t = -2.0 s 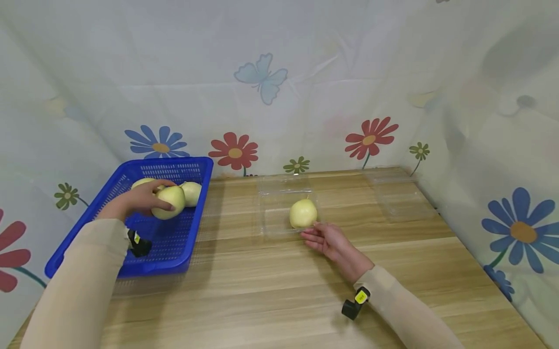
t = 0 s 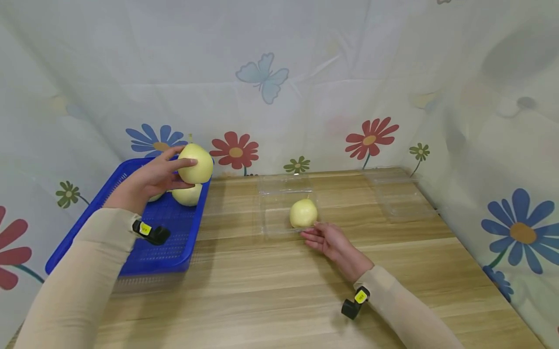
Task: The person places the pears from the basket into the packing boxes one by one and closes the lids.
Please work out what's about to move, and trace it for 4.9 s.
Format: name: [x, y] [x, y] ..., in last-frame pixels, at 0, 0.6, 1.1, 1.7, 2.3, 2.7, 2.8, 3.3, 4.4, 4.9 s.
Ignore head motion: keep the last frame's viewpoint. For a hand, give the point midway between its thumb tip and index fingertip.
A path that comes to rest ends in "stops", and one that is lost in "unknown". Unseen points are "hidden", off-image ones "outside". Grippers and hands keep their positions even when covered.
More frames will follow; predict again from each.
pale yellow pear: [196, 164] [209, 163] [226, 162] [247, 163] [261, 170] [268, 180] [269, 182] [273, 190] [279, 206] [280, 208]
left hand: [190, 153] [203, 152] [221, 151] [242, 153] [256, 161] [262, 170] [263, 172] [268, 180] [276, 196] [278, 199]

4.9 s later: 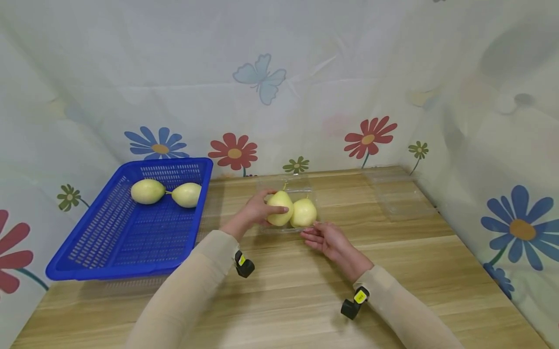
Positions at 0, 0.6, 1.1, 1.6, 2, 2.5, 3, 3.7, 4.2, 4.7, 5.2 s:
left hand: [277, 200] [278, 205] [279, 207] [280, 213] [272, 209] [273, 210] [268, 208] [267, 205] [253, 203] [243, 217] [245, 222]
right hand: [304, 223] [304, 223] [303, 223] [304, 223] [303, 223] [301, 224] [302, 223] [303, 224] [322, 226] [338, 205] [335, 180]

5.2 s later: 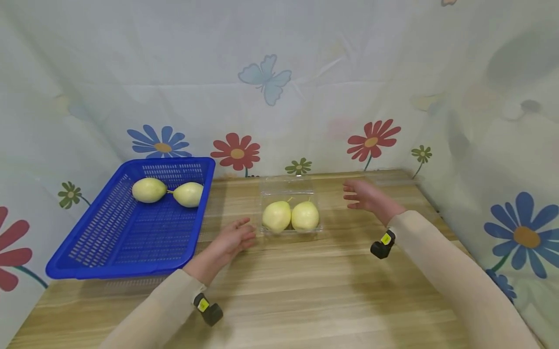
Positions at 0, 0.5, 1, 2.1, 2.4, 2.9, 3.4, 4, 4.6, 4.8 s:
left hand: [247, 223] [252, 226] stops
right hand: [338, 182] [326, 176] [317, 180] [304, 188] [304, 189] [302, 188] [302, 190] [300, 181] [304, 179] [304, 181]

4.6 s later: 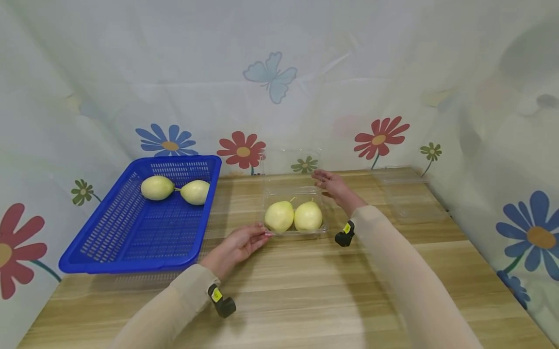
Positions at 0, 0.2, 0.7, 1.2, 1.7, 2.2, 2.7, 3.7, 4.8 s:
right hand: [310, 178] [310, 180] [313, 191] [314, 198] [318, 204] [320, 211] [320, 211] [320, 211] [314, 210]

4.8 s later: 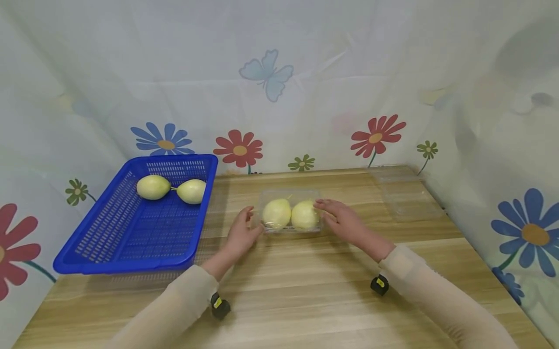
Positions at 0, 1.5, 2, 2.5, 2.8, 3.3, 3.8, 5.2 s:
pale yellow pear: [277, 213] [277, 213] [276, 214] [266, 206] [259, 202] [249, 196] [241, 190] [231, 187]
clear plastic clamshell box: [291, 211] [292, 212] [289, 212] [280, 203] [272, 199] [262, 194] [253, 189] [243, 185]
pale yellow pear: [305, 215] [305, 215] [304, 215] [294, 208] [286, 202] [276, 196] [267, 191] [255, 188]
left hand: [255, 216] [266, 218] [262, 240] [251, 252] [249, 255] [247, 260] [243, 259] [240, 259]
right hand: [311, 209] [313, 228] [312, 226] [301, 218] [293, 212] [281, 206] [273, 201] [265, 194]

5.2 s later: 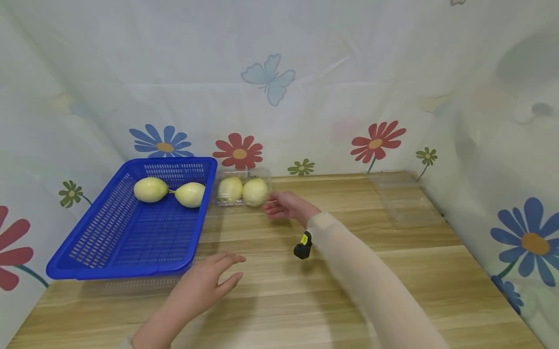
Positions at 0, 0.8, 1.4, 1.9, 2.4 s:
right hand: [264, 198] [308, 213] [329, 238] [361, 238] [397, 233]

